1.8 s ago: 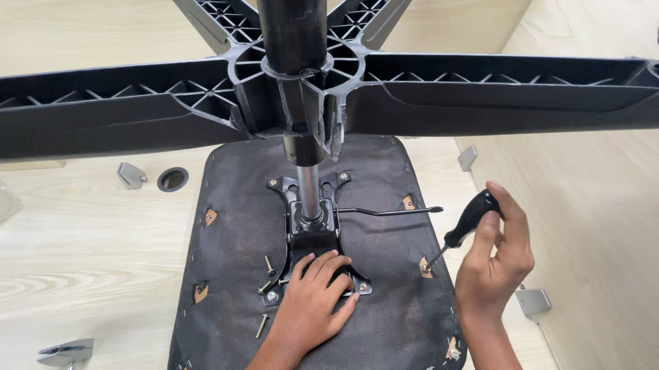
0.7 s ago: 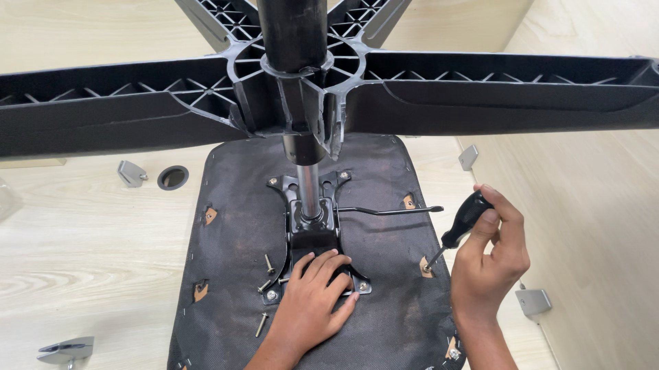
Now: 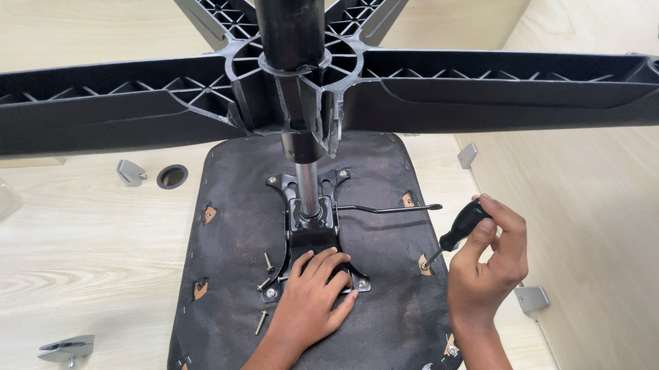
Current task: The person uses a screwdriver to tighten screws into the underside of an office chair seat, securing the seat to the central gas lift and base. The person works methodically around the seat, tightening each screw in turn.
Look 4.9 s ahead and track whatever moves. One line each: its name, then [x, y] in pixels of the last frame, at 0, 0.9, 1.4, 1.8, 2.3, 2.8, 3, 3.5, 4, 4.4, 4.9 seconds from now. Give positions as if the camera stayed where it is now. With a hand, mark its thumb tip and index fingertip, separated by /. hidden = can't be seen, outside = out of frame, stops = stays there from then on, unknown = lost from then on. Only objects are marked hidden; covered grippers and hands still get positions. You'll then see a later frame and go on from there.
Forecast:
right hand: [488, 213]/[484, 199] [482, 214]/[479, 195] [485, 214]/[478, 196] [479, 212]/[472, 189] [481, 218]/[475, 191] [464, 209]/[467, 188] [474, 213]/[469, 186] [484, 217]/[475, 190] [459, 205]/[465, 188] [472, 210]/[477, 185] [460, 202]/[485, 192]

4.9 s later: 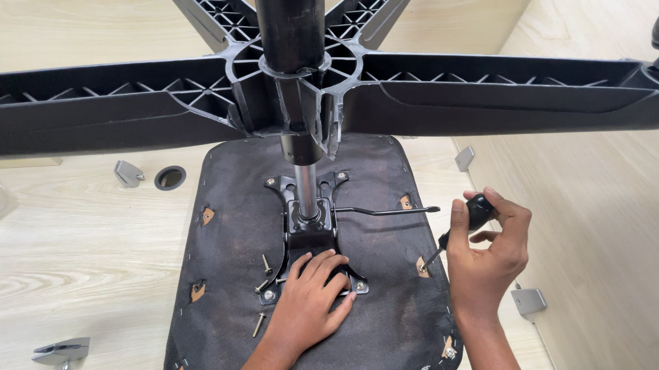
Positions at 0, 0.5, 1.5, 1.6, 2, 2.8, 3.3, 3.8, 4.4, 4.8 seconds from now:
black-handled screwdriver: [460, 226] [453, 227] [472, 232] [467, 228] [357, 236] [324, 267] [319, 269] [364, 229] [411, 194] [410, 186]
silver screw: [262, 286] [262, 286] hidden hidden hidden [262, 280] [292, 273] hidden hidden hidden
left hand: [352, 296]/[344, 287] [352, 297]/[343, 286] [313, 269]/[302, 266] [298, 272]/[283, 271] [286, 295]/[271, 285] [276, 280]/[262, 276] [299, 272]/[294, 272] [290, 272]/[278, 261] [292, 279]/[278, 258] [292, 279]/[277, 259]
right hand: [458, 204]/[483, 194] [467, 212]/[480, 201] [461, 203]/[483, 209] [456, 201]/[474, 205] [338, 238]/[352, 234] [308, 277]/[312, 261] [298, 281]/[308, 271] [343, 231]/[355, 225] [398, 195]/[403, 195] [406, 200]/[417, 195]

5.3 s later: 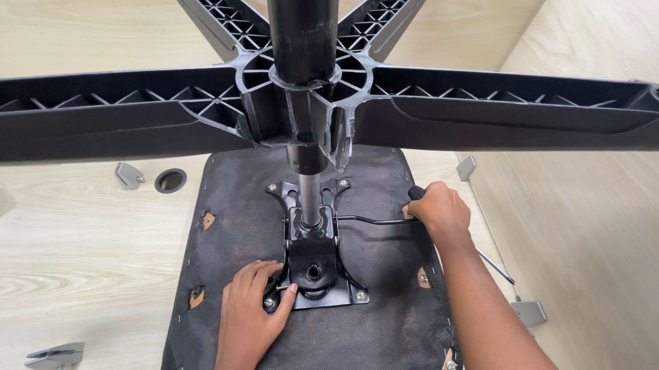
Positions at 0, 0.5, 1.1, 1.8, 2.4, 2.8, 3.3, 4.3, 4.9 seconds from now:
black-handled screwdriver: [420, 196] [422, 196] [422, 197] [438, 187] [419, 193] [466, 192] stops
right hand: [410, 212]/[426, 206] [407, 215]/[426, 209] [408, 217]/[424, 211] [417, 185]/[437, 197] [441, 161]/[439, 165] [472, 172]/[488, 173] [464, 172]/[481, 172] stops

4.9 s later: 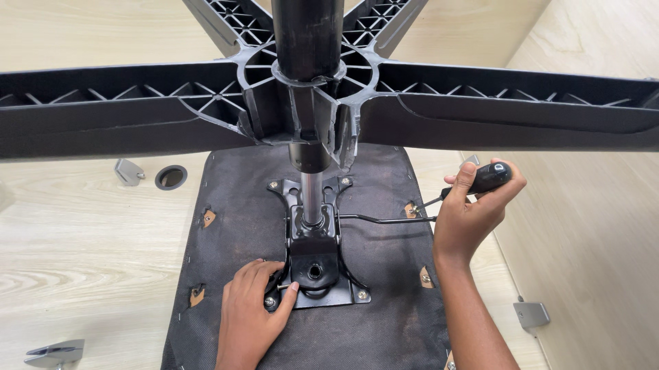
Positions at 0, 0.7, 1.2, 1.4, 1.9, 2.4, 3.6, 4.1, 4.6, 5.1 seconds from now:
black-handled screwdriver: [466, 186] [474, 190] [489, 209] [488, 208] [461, 186] [443, 179] [432, 171] stops
right hand: [471, 164]/[489, 165] [476, 163]/[503, 173] [510, 182]/[536, 198] [508, 180]/[535, 196] [464, 171]/[487, 158] [459, 165]/[466, 145] [444, 152]/[453, 147] [448, 148]/[457, 147] [454, 150]/[465, 147] [459, 151]/[457, 150]

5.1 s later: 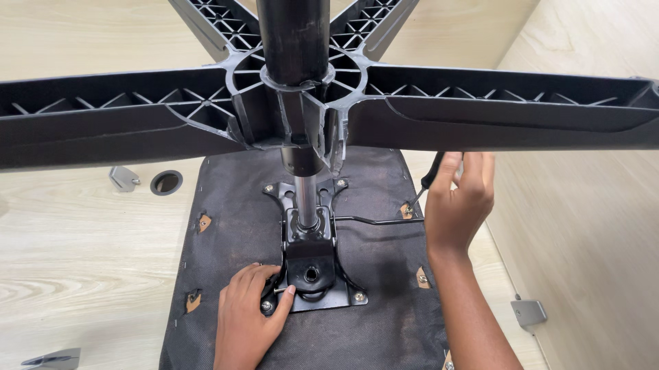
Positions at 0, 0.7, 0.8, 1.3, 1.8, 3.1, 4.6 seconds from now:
right hand: [453, 150]/[451, 149] [447, 145]/[450, 144] [444, 143]/[450, 141] [447, 148]/[448, 145] [439, 144]/[447, 143] [448, 149]/[444, 151] [425, 161]/[439, 152]

